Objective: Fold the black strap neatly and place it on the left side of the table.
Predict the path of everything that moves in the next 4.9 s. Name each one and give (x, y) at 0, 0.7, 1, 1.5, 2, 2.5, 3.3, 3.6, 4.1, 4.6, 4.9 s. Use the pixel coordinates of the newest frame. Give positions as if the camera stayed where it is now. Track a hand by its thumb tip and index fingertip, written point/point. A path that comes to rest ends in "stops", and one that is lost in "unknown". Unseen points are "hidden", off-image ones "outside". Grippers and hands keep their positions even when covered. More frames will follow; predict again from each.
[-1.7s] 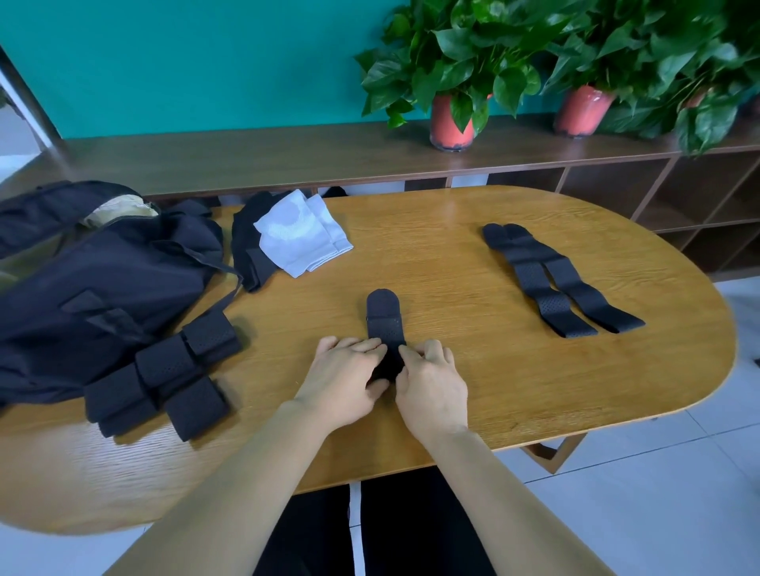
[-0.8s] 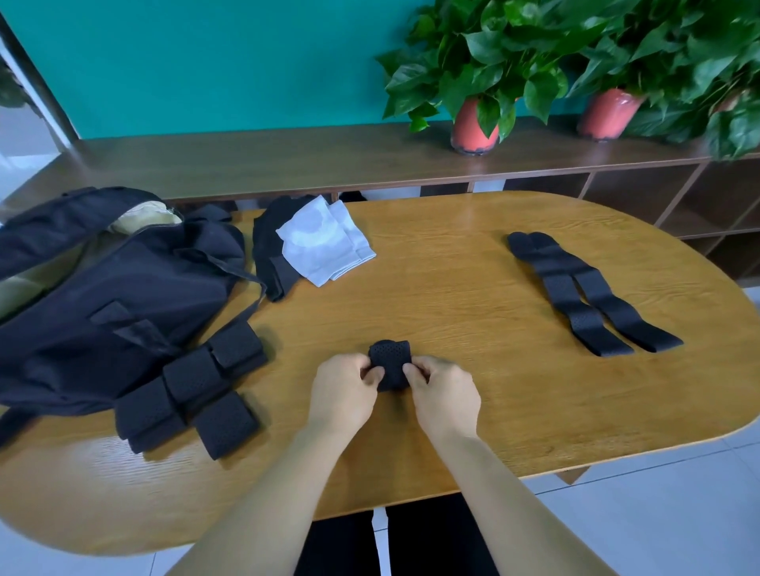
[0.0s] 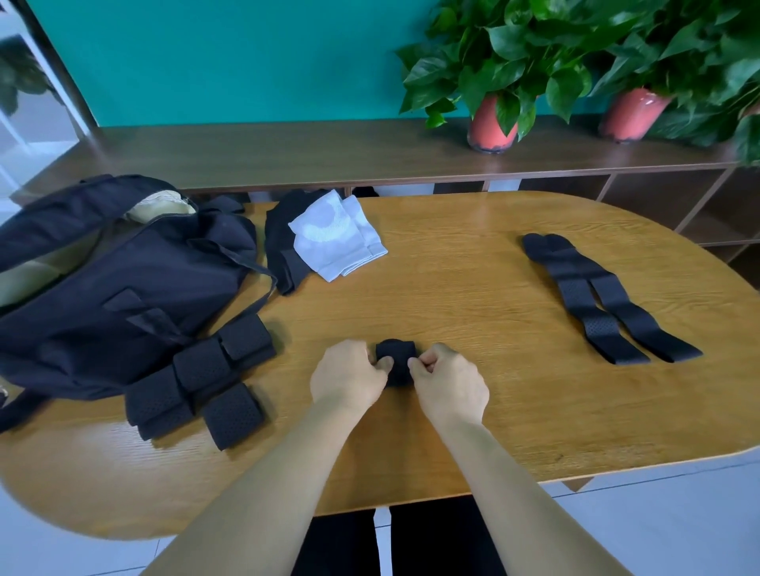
black strap: (395, 361) (316, 369) (277, 378) (274, 384) stops
black strap: (578, 298) (578, 298) (578, 298) (578, 298) (579, 295) (501, 317) (467, 337) (457, 330) (441, 333) (439, 338) (436, 332)
left hand: (388, 353)/(371, 368) (299, 417)/(311, 370) (248, 469)/(262, 424) (335, 398)/(366, 351) (495, 373)/(528, 339) (444, 369)/(471, 338) (475, 389)/(474, 377) (466, 386)/(463, 381) (452, 387)/(450, 379) (407, 407)/(434, 366) (431, 395)/(442, 368)
right hand: (417, 353)/(421, 360) (361, 416)/(332, 390) (316, 400)/(283, 374) (430, 377)/(406, 336) (607, 365)/(606, 334) (508, 407)/(496, 379) (505, 394)/(484, 386) (479, 340)/(459, 320) (460, 312)/(437, 294) (501, 357)/(463, 309) (474, 407)/(454, 362)

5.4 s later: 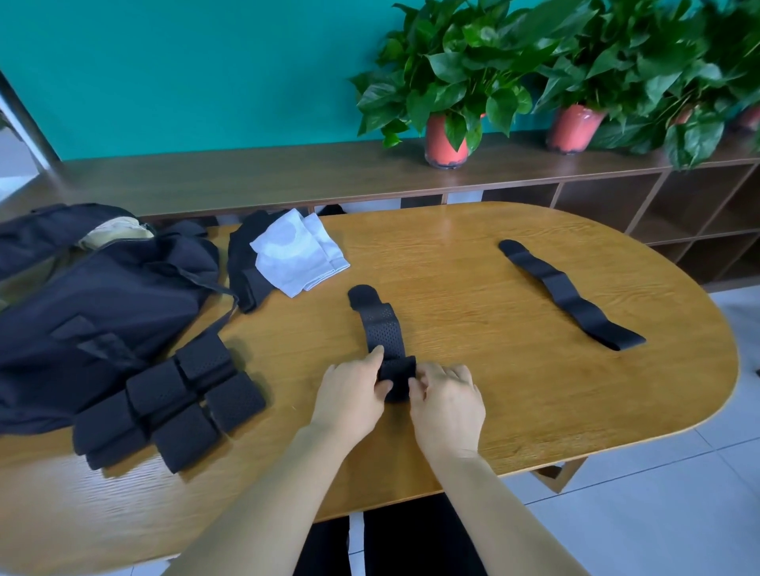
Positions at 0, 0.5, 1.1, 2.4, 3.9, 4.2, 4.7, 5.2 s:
black strap: (385, 344) (384, 341) (379, 359) (381, 341) (367, 349) (363, 343) (370, 372) (367, 363)
left hand: (392, 372)/(383, 334) (386, 382)/(386, 358) (381, 398)/(386, 382) (376, 364)/(363, 344) (367, 365)/(352, 351) (367, 370)/(371, 337) (354, 406)/(375, 361) (347, 369)/(340, 391)
right hand: (410, 390)/(414, 381) (410, 393)/(413, 378) (410, 414)/(397, 399) (396, 391)/(396, 372) (387, 385)/(394, 389) (391, 396)/(392, 394) (393, 399)/(381, 378) (386, 367)/(388, 376)

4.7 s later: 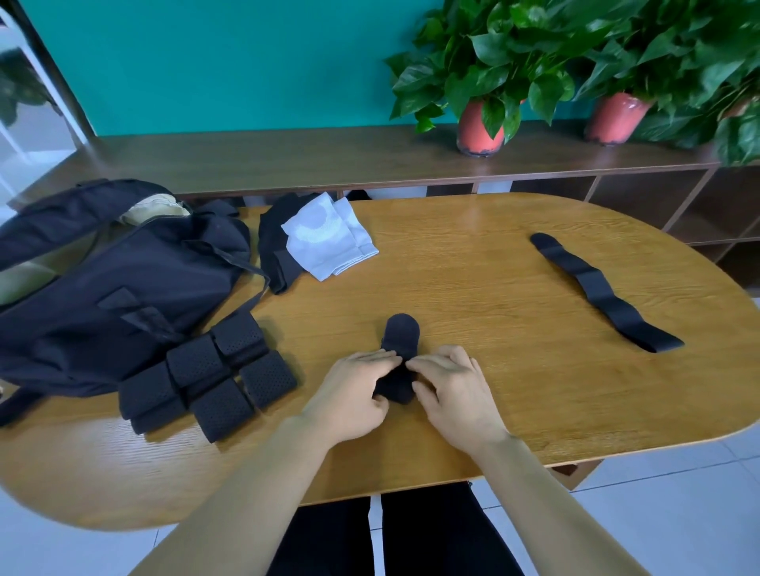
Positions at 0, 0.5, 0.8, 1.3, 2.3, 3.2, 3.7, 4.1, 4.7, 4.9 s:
black strap: (399, 359) (395, 349) (398, 350) (398, 349) (228, 388) (222, 394) stops
black strap: (600, 292) (600, 292) (600, 292) (600, 292) (600, 292) (600, 292) (600, 292) (597, 290) (476, 333) (476, 331)
left hand: (382, 391)/(404, 348) (376, 354)/(370, 375) (380, 345)/(373, 369) (384, 334)/(375, 335) (199, 407)/(200, 365) (223, 406)/(241, 357) (468, 337)/(450, 320) (480, 346)/(464, 315) (413, 358)/(412, 342) (466, 372)/(467, 359)
right hand: (421, 386)/(409, 365) (414, 354)/(415, 363) (416, 347)/(421, 357) (416, 342)/(423, 347) (251, 388)/(227, 356) (318, 395)/(284, 365) (558, 321)/(552, 291) (599, 348)/(589, 341) (510, 355)/(496, 355) (518, 382)/(485, 368)

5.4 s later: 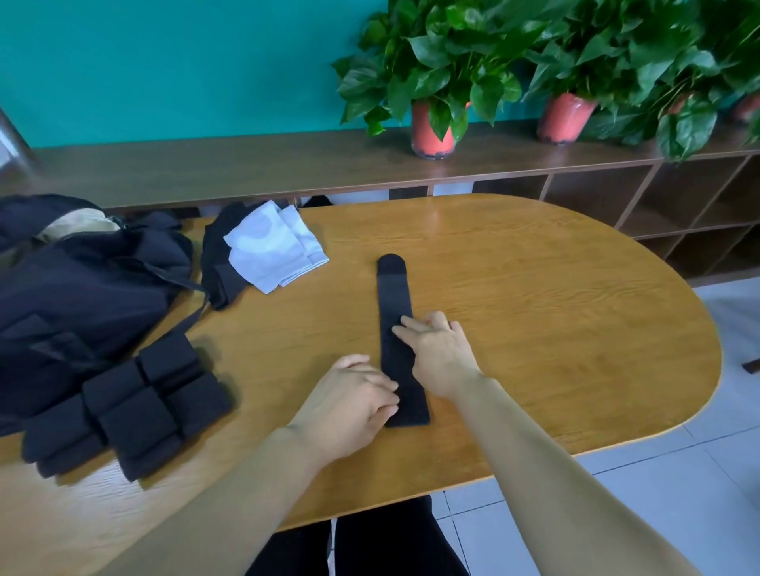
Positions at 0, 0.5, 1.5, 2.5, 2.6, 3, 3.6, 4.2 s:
black strap: (398, 340) (369, 360) (369, 339) (370, 342) (366, 350) (349, 342) (343, 337) (342, 335)
left hand: (396, 405)/(400, 406) (338, 428)/(364, 414) (352, 371)/(339, 399) (362, 404)/(372, 359) (355, 412)/(370, 372) (343, 389)/(327, 411) (337, 370)/(324, 391) (337, 378)/(346, 346)
right hand: (421, 348)/(394, 322) (399, 345)/(366, 306) (382, 384)/(386, 380) (388, 401)/(386, 388) (387, 431)/(382, 406) (366, 383)/(370, 355) (368, 361)/(371, 349) (361, 365)/(358, 353)

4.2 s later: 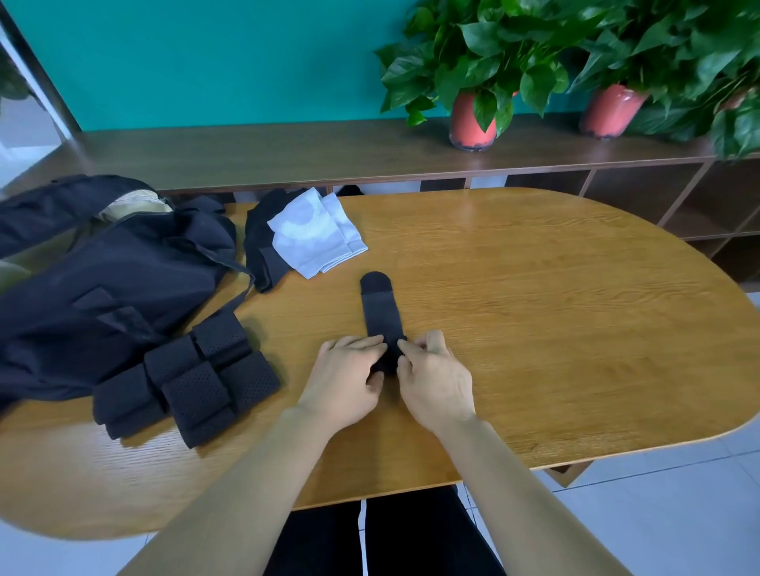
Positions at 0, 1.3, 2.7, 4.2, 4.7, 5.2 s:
black strap: (382, 322) (391, 346) (391, 354) (298, 349) (264, 345) (260, 361)
left hand: (381, 363)/(389, 333) (373, 356)/(366, 379) (381, 353)/(367, 373) (263, 381)/(270, 348) (212, 424)/(220, 379) (205, 391)/(222, 344)
right hand: (405, 352)/(401, 340) (409, 359)/(412, 354) (416, 357)/(417, 383) (311, 348)/(301, 330) (273, 334)/(265, 318) (263, 344)/(265, 343)

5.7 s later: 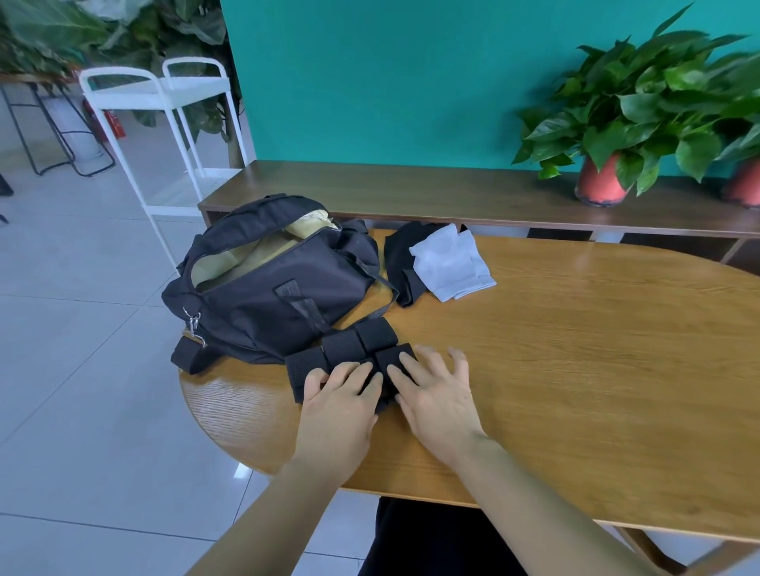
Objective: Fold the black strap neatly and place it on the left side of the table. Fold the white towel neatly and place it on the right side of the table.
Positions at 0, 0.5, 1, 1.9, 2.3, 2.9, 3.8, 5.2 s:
black strap: (393, 363) (390, 360) hidden hidden (374, 367) stops
white cloth: (445, 262) (445, 262) (445, 262) (484, 275) (509, 292) (542, 306) (554, 329) (573, 311)
white cloth: (479, 262) (479, 262) (479, 262) (521, 275) (550, 297) (576, 305) (590, 319) (514, 364)
left hand: (367, 443)/(372, 391) (379, 432)/(378, 379) (446, 365)/(450, 330) (444, 310)/(455, 282) (460, 319)/(475, 288) (522, 359)/(523, 329) (511, 356)/(532, 338) (517, 389)/(526, 382)
right hand: (405, 401)/(399, 373) (414, 390)/(405, 360) (494, 380)/(482, 354) (492, 308)/(488, 298) (531, 329)/(516, 322) (572, 355)/(570, 360) (588, 416)/(601, 397) (580, 359)/(567, 317)

